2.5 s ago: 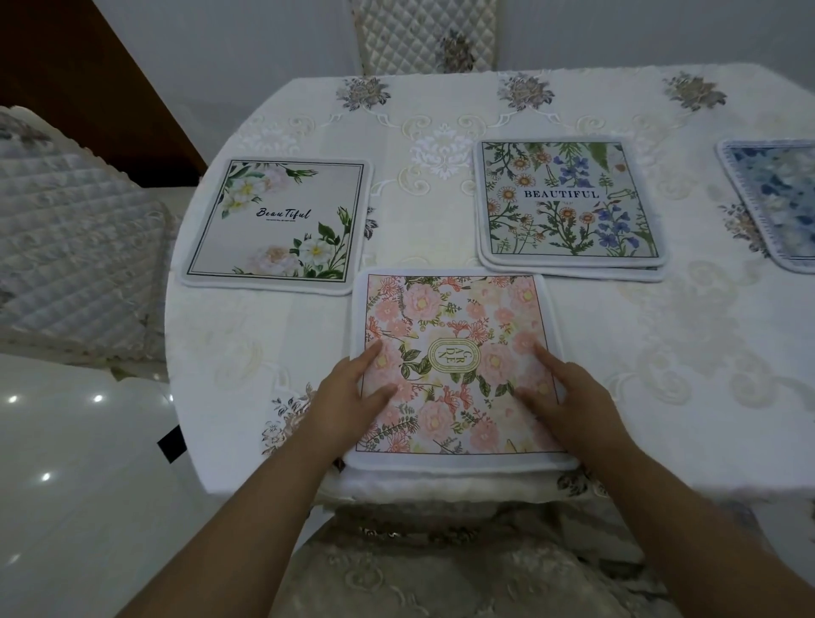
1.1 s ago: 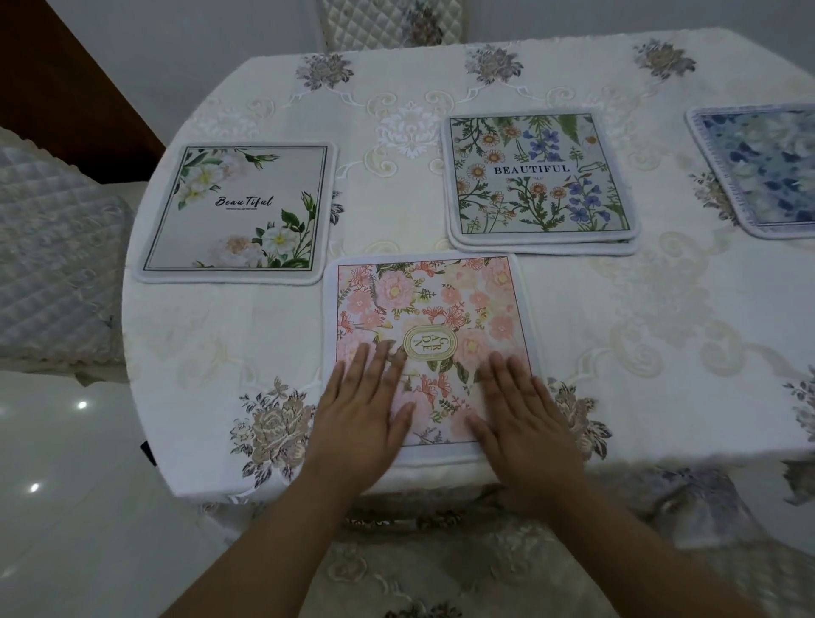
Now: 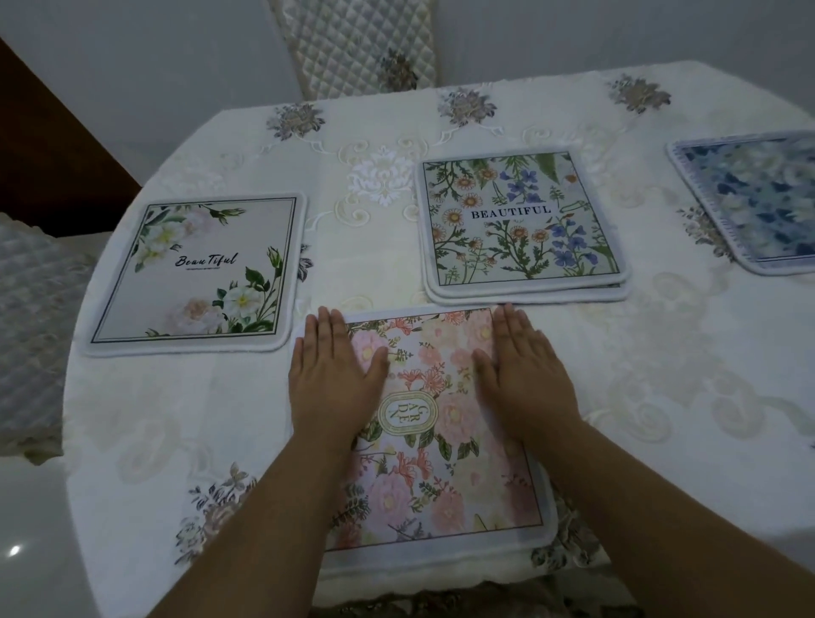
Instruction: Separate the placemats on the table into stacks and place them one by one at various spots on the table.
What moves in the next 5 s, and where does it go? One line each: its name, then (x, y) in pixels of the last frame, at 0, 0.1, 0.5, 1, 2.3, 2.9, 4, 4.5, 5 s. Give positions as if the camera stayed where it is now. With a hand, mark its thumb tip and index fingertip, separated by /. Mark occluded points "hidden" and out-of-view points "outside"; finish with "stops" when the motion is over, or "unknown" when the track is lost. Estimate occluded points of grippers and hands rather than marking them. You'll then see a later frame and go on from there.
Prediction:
wildflower placemat with BEAUTIFUL lettering: (513, 215) (513, 215) (516, 214) (514, 218) (801, 444) (801, 429) (693, 376) stops
left hand: (380, 345)/(330, 309) (375, 344)/(330, 307) (454, 280)/(431, 260) (452, 256)/(438, 253) (702, 530)/(701, 441) (764, 511)/(731, 447) (646, 439)/(628, 394) (756, 442)/(716, 387) (704, 422)/(639, 372)
right hand: (481, 350)/(503, 309) (482, 349)/(499, 306) (582, 268)/(608, 249) (603, 246)/(607, 240) outside outside outside (798, 459)/(775, 403) outside/(812, 395)

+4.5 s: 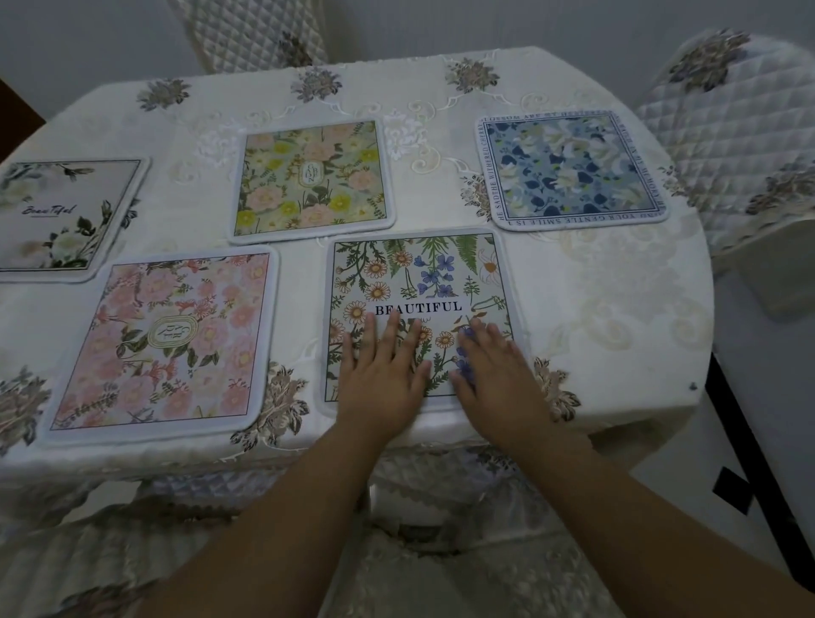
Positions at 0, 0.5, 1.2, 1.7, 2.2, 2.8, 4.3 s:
green placemat with yellow and pink flowers: (312, 175) (312, 175) (312, 175) (305, 170) (308, 173) (270, 143) hidden
left hand: (424, 355)/(413, 314) (381, 337)/(350, 300) (383, 294)/(334, 269) (262, 218)/(232, 208) (237, 197)/(244, 187) (148, 199)/(148, 152) unknown
right hand: (454, 369)/(462, 330) (480, 347)/(482, 321) (466, 291)/(490, 260) (366, 190)/(382, 194) (348, 190)/(355, 189) (360, 192)/(357, 142) unknown

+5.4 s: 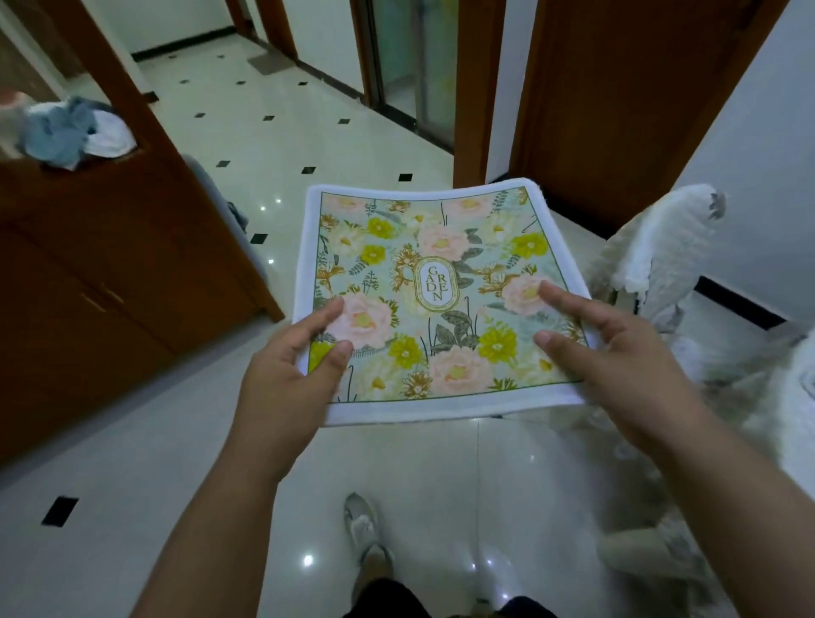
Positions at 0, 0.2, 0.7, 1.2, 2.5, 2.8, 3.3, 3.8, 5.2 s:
green placemat with yellow and pink flowers: (436, 285) (425, 220) (447, 139) (553, 58) (789, 40) outside outside outside outside
left hand: (345, 343)/(340, 301) (344, 257)/(345, 223) (381, 152)/(388, 126) (495, 58)/(505, 39) (745, 19)/(772, 2) outside outside outside outside
right hand: (546, 336)/(545, 287) (502, 265)/(505, 222) (484, 168)/(506, 144) (581, 88)/(604, 70) (759, 53)/(798, 39) outside outside outside outside

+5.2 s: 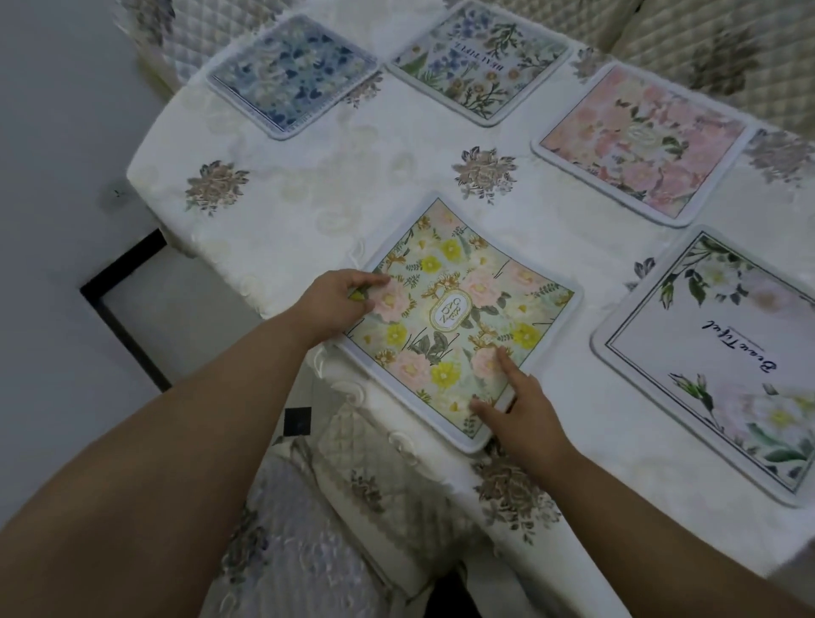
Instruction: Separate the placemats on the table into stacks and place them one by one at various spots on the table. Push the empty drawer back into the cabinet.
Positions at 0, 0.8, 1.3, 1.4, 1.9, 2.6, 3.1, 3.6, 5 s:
left hand: (371, 304)/(388, 278) (438, 365)/(431, 323) (453, 268)/(436, 230) (471, 258)/(461, 222) (433, 234)/(402, 205) outside unknown
right hand: (470, 397)/(501, 342) (461, 401)/(479, 355) (486, 290)/(506, 260) (485, 276)/(505, 247) (512, 269)/(541, 241) outside unknown

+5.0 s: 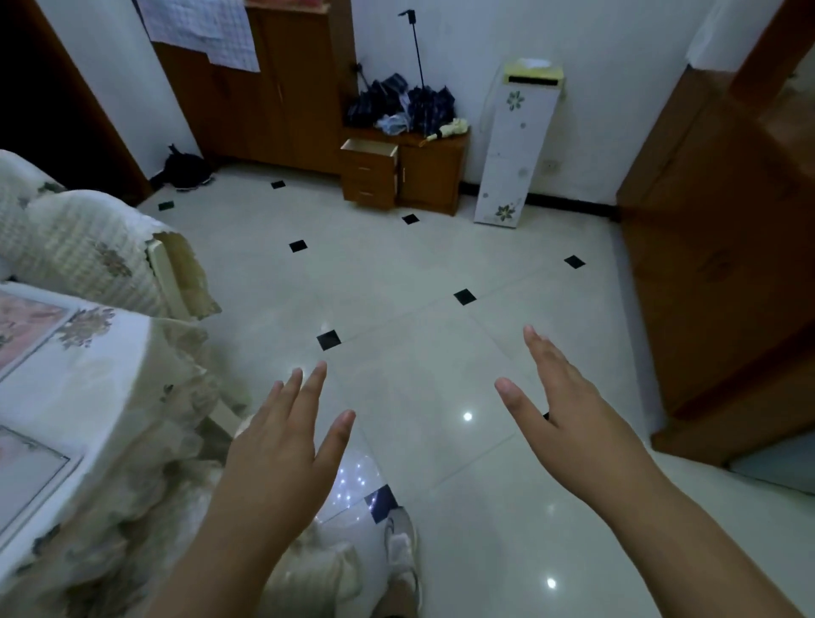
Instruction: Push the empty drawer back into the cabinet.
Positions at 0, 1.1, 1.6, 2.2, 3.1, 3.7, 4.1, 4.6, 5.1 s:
left hand: (346, 411)/(317, 355) (360, 117)/(337, 99) (346, 98)/(324, 87) (331, 48)/(322, 40) (344, 41)/(341, 36) (350, 93)/(350, 89) (352, 146)/(350, 147) (350, 161)/(348, 152) (352, 160)/(351, 152)
right hand: (505, 380)/(531, 322) (431, 99)/(439, 83) (389, 73)/(390, 61) (367, 49)/(376, 41) (366, 46)/(376, 42) (368, 101)/(379, 101) (366, 144)/(375, 152) (371, 162)/(378, 158) (370, 161)/(380, 156)

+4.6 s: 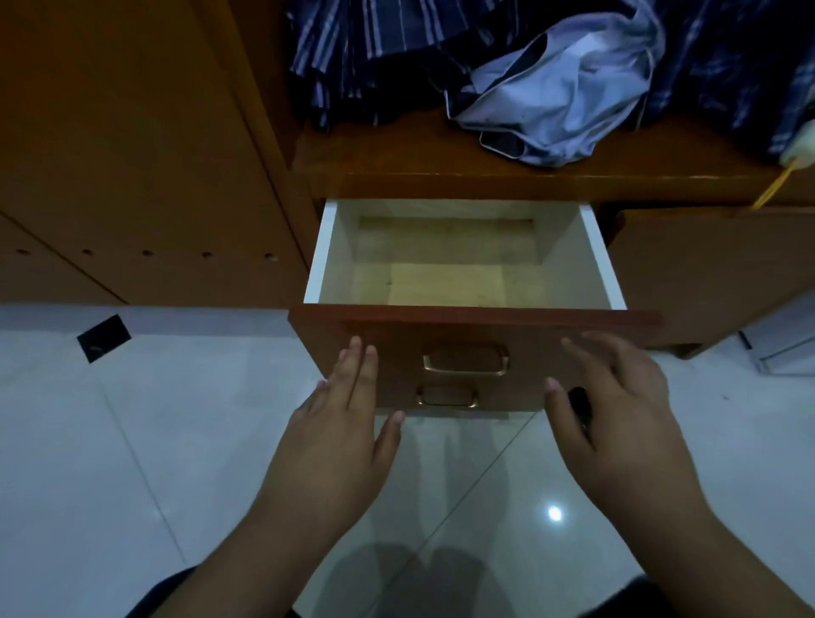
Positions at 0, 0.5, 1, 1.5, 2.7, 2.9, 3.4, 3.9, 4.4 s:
wooden drawer with brass handle: (465, 342) (462, 306) (460, 261) (459, 244) stops
wooden drawer with brass handle: (448, 396) (448, 396) (448, 396) (448, 396) (448, 396) (448, 381) (448, 355) (446, 325) (445, 318)
left hand: (404, 401)/(371, 330) (400, 355)/(372, 295) (401, 302)/(376, 251) (400, 284)/(377, 234) (403, 409)/(395, 379) (396, 417)/(390, 400) (397, 397)/(384, 349) (404, 356)/(386, 312) (403, 346)/(385, 306)
right hand: (551, 385)/(569, 340) (512, 350)/(550, 295) (505, 295)/(544, 247) (509, 275)/(543, 229) (495, 386)/(506, 409) (488, 398)/(496, 395) (477, 390)/(499, 348) (473, 351)/(496, 312) (469, 340)/(492, 306)

